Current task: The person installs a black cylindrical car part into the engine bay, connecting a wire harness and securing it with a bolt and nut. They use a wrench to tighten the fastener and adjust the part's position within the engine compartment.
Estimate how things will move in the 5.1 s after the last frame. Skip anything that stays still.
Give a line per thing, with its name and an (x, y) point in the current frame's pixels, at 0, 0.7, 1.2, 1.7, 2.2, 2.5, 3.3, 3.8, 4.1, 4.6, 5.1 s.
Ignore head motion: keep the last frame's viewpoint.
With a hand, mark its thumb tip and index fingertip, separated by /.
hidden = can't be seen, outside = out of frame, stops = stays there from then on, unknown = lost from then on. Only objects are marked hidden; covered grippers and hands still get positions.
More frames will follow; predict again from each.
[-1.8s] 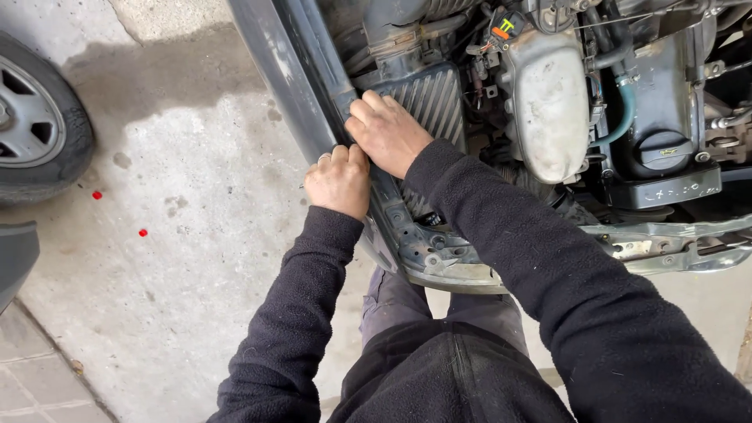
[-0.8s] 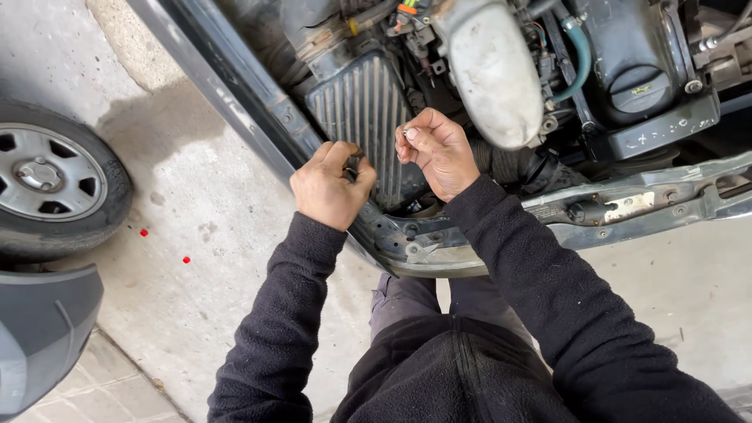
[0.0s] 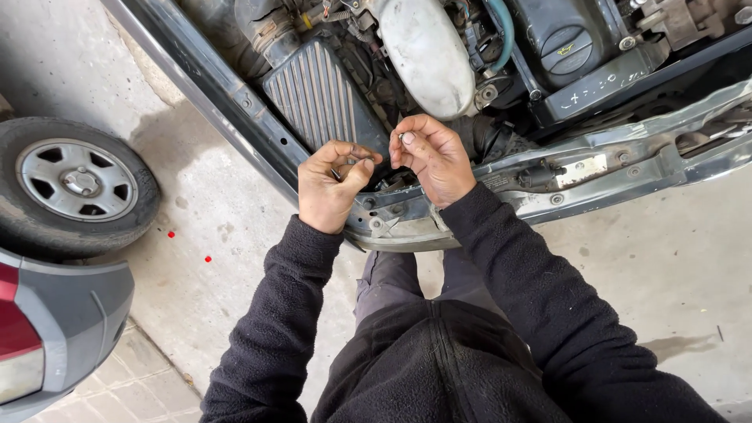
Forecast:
small metal nut: (402, 136) (370, 73) (379, 17) (375, 0) (373, 10) (370, 14) (372, 10) hidden hidden hidden hidden
hex key wrench: (337, 172) (311, 133) (285, 127) (281, 119) (284, 105) (291, 90) (279, 7) outside hidden hidden hidden
small metal bolt: (362, 159) (329, 123) (304, 114) (300, 109) (306, 95) (312, 82) outside hidden hidden hidden hidden
left hand: (369, 164)/(366, 160) (337, 127)/(334, 125) (313, 120)/(310, 118) (310, 114)/(308, 113) (314, 101)/(312, 101) (319, 84)/(319, 86) (313, 6)/outside outside outside outside outside
right hand: (406, 137)/(399, 134) (373, 74)/(367, 69) (382, 18)/(380, 14) (381, 7)/(379, 4) (379, 14)/(378, 12) (375, 21)/(374, 17) (377, 17)/(377, 10) (379, 11)/(374, 2) (377, 8)/outside stops

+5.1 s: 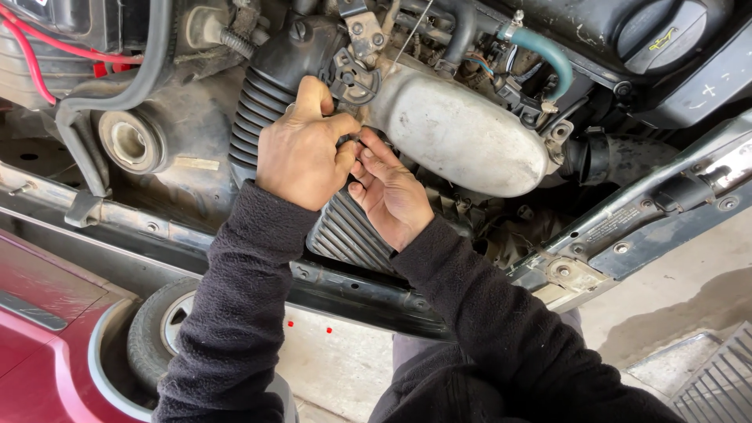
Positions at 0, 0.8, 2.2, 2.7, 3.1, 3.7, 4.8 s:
hex key wrench: hidden (369, 157) (362, 157) (362, 151) (362, 154) (347, 157) (374, 149)
left hand: (353, 145)/(353, 134) (354, 153)/(358, 142) (352, 150)/(345, 133) (359, 158)/(350, 140) (356, 170)/(345, 143) (328, 160)/(329, 153) (365, 160)/(366, 140)

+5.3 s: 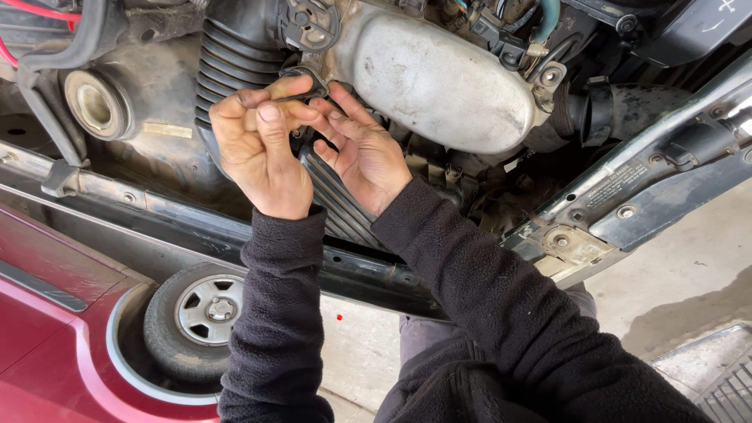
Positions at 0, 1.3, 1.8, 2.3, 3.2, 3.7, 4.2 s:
hex key wrench: (294, 98) hidden (304, 95) (326, 100) (322, 99) (306, 105) (325, 109)
left hand: (271, 101)/(268, 97) (331, 109)/(330, 88) (283, 110)/(286, 92) (294, 84)/(294, 78) (302, 97)/(303, 94) (279, 104)/(277, 87) (319, 109)/(313, 109)

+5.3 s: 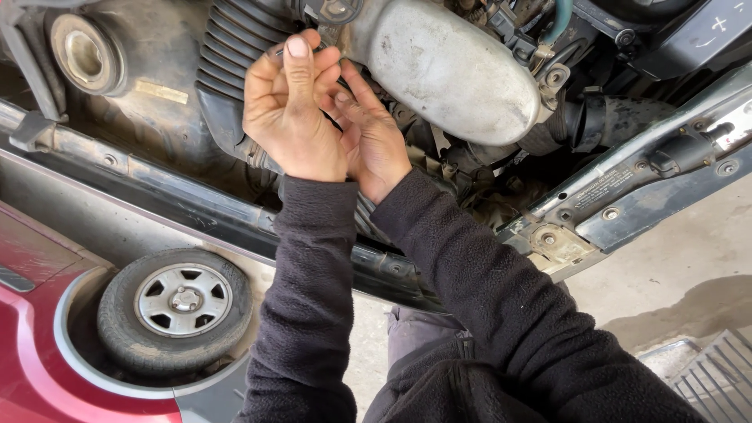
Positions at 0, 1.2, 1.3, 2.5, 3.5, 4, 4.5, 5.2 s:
hex key wrench: (282, 51) (316, 73) (327, 89) hidden hidden hidden hidden (367, 127)
left hand: (296, 43)/(295, 43) (264, 67)/(265, 36) (272, 81)/(284, 54) (378, 174)/(371, 176) (354, 220)/(349, 225) unknown
right hand: (341, 95)/(340, 63) (351, 112)/(358, 61) (358, 111)/(350, 72) (480, 176)/(479, 177) (513, 201)/(515, 202) unknown

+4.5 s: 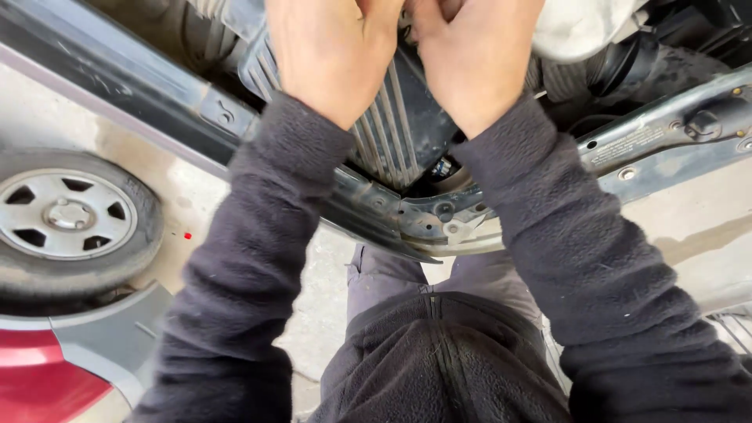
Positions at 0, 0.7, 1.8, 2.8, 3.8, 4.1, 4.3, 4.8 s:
right hand: outside/(423, 1) (399, 15)/(395, 15) outside outside outside outside outside outside

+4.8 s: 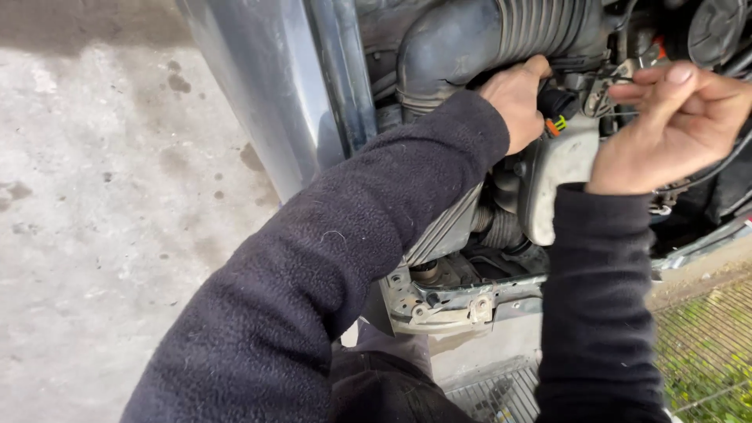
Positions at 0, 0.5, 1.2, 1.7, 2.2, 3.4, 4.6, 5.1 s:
hex key wrench: (611, 80) (590, 91) (586, 84) (587, 78) (654, 59) (560, 70) (552, 75) (558, 68)
left hand: (535, 113)/(548, 71) (533, 111)/(545, 71) (537, 108)/(549, 68) (533, 107)/(548, 66) (529, 111)/(540, 71) stops
right hand: (688, 65)/(679, 79) (623, 90)/(634, 92) (616, 90)/(628, 90) (644, 61)/(643, 77) (689, 74)/(683, 54) (594, 80)/(568, 67) (586, 81)/(559, 69) (569, 77)/(568, 60)

